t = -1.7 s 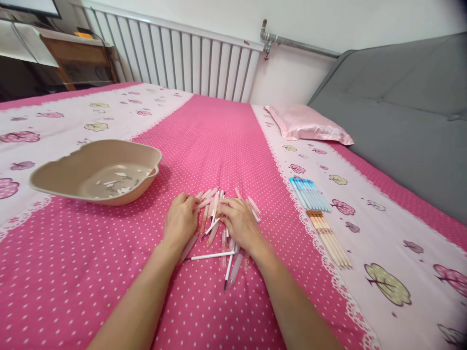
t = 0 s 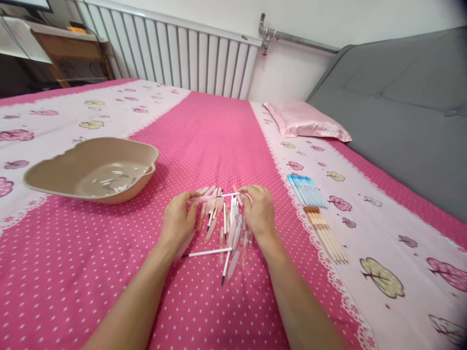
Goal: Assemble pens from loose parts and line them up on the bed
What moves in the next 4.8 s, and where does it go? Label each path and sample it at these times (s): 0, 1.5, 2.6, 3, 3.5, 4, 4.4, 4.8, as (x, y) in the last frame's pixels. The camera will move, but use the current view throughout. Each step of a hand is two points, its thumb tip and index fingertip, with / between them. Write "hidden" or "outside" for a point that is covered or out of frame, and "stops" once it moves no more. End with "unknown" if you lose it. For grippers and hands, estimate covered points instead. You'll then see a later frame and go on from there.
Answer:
white pen refill: (229, 194) (220, 200) (216, 195) (216, 195) (216, 195) (216, 196) stops
pale pink pen rear barrel: (251, 202) (251, 202) (251, 202) (251, 201) (253, 196) (250, 185) stops
left hand: (197, 201)/(200, 196) (206, 206)/(210, 200) stops
right hand: (245, 195)/(238, 192) (239, 197)/(228, 192) (265, 203)/(261, 198) (252, 214)/(257, 212) (262, 200)/(257, 194) (258, 186)/(259, 178) (254, 187)/(256, 180) (254, 188)/(255, 180)

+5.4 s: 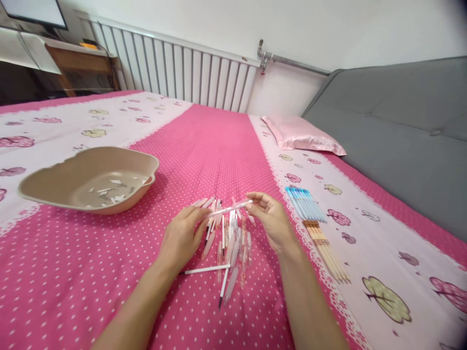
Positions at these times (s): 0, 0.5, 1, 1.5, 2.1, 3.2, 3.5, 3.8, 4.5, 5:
translucent pink pen front barrel: (207, 216) (209, 218) (216, 223) (224, 236) stops
left hand: (207, 220)/(212, 215) (208, 221)/(213, 216) (220, 223)/(223, 217) (230, 231)/(234, 235) (231, 237)/(239, 237) (236, 244)/(235, 241) (236, 244)/(234, 242) (233, 240)/(235, 237) (232, 238)/(236, 238) (234, 241)/(237, 242)
right hand: (245, 204)/(247, 196) (240, 206)/(242, 198) (234, 210)/(236, 201) (234, 210)/(232, 199) (233, 213)/(227, 203) (229, 218)/(228, 204) (226, 222)/(228, 206) (231, 217)/(226, 200) (232, 217)/(227, 200) (229, 221)/(228, 202)

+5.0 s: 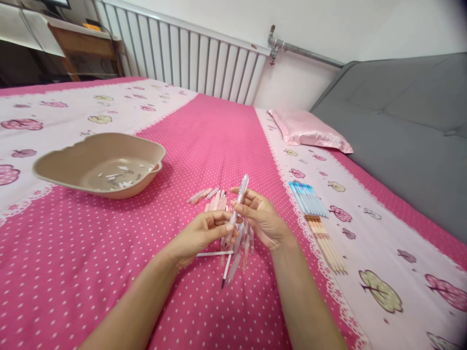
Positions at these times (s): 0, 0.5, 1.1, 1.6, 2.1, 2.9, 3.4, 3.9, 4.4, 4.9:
left hand: (239, 227)/(241, 229) (233, 222)/(242, 221) (237, 225)/(240, 229) (234, 222)/(242, 220) (235, 223)/(241, 227) (238, 227)/(237, 232) (241, 230)/(231, 232) (242, 236)/(226, 231) (238, 228)/(239, 237) (238, 226)/(237, 230)
right hand: (235, 208)/(233, 191) (238, 205)/(230, 187) (233, 209)/(230, 191) (238, 201)/(229, 188) (235, 207)/(228, 191) (233, 208)/(229, 193) (231, 211)/(228, 196) (230, 214)/(228, 199) (236, 211)/(230, 198) (234, 208)/(234, 192)

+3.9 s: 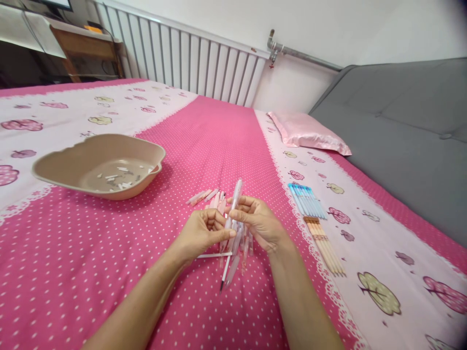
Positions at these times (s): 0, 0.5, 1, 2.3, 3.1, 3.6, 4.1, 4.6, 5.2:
left hand: (241, 237)/(225, 233) (237, 230)/(239, 239) (237, 228)/(236, 232) (235, 225)/(243, 230) (237, 227)/(239, 236) (235, 225)/(238, 234) (238, 228)/(237, 233) (234, 223)/(241, 227) (237, 224)/(241, 232)
right hand: (229, 215)/(227, 201) (235, 213)/(229, 200) (234, 210)/(234, 194) (234, 207)/(235, 195) (234, 213)/(230, 199) (235, 209)/(229, 192) (229, 214)/(226, 196) (237, 204)/(226, 187) (231, 210)/(227, 196)

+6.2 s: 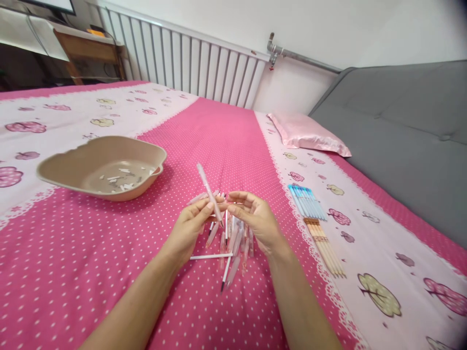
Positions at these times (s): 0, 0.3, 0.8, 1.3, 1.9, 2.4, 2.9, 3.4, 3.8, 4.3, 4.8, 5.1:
translucent pink pen front barrel: (217, 210) (213, 205) (232, 192) (286, 202) (282, 201) (285, 201) hidden hidden hidden hidden hidden hidden
pale pink pen rear barrel: (203, 176) (189, 175) (215, 165) (282, 187) (280, 189) (279, 188) (288, 190) stops
left hand: (219, 204)/(226, 200) (212, 198)/(219, 195) (223, 206)/(220, 194) (225, 210)/(223, 205) (227, 212)/(224, 208) (228, 214)/(225, 210) (227, 215)/(224, 210) (228, 215)/(226, 211) (228, 214)/(226, 211) (227, 215)/(224, 211) (228, 215)/(225, 211) (223, 211)/(219, 208)
right hand: (228, 208)/(230, 195) (221, 218)/(221, 210) (236, 203)/(238, 200) (291, 209)/(289, 206) (283, 209)/(279, 205) (284, 210)/(283, 208) (284, 207)/(289, 208) (282, 206)/(289, 208) (279, 203)/(289, 206) (279, 203)/(290, 205) (279, 203)/(289, 203) (277, 201)/(287, 196)

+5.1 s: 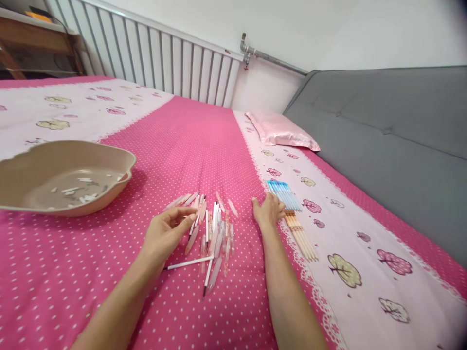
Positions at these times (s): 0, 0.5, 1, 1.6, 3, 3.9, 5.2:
left hand: (200, 217)/(197, 214) (177, 215)/(176, 209) (184, 226)/(180, 220) (180, 231)/(182, 224) (176, 230)/(178, 213) (189, 219)/(190, 215) (178, 226)/(186, 230)
right hand: (257, 199)/(266, 193) (227, 206)/(225, 195) (210, 218)/(207, 207) (214, 217)/(212, 203) (221, 221)/(211, 212) (221, 217)/(215, 217) (209, 213)/(209, 210)

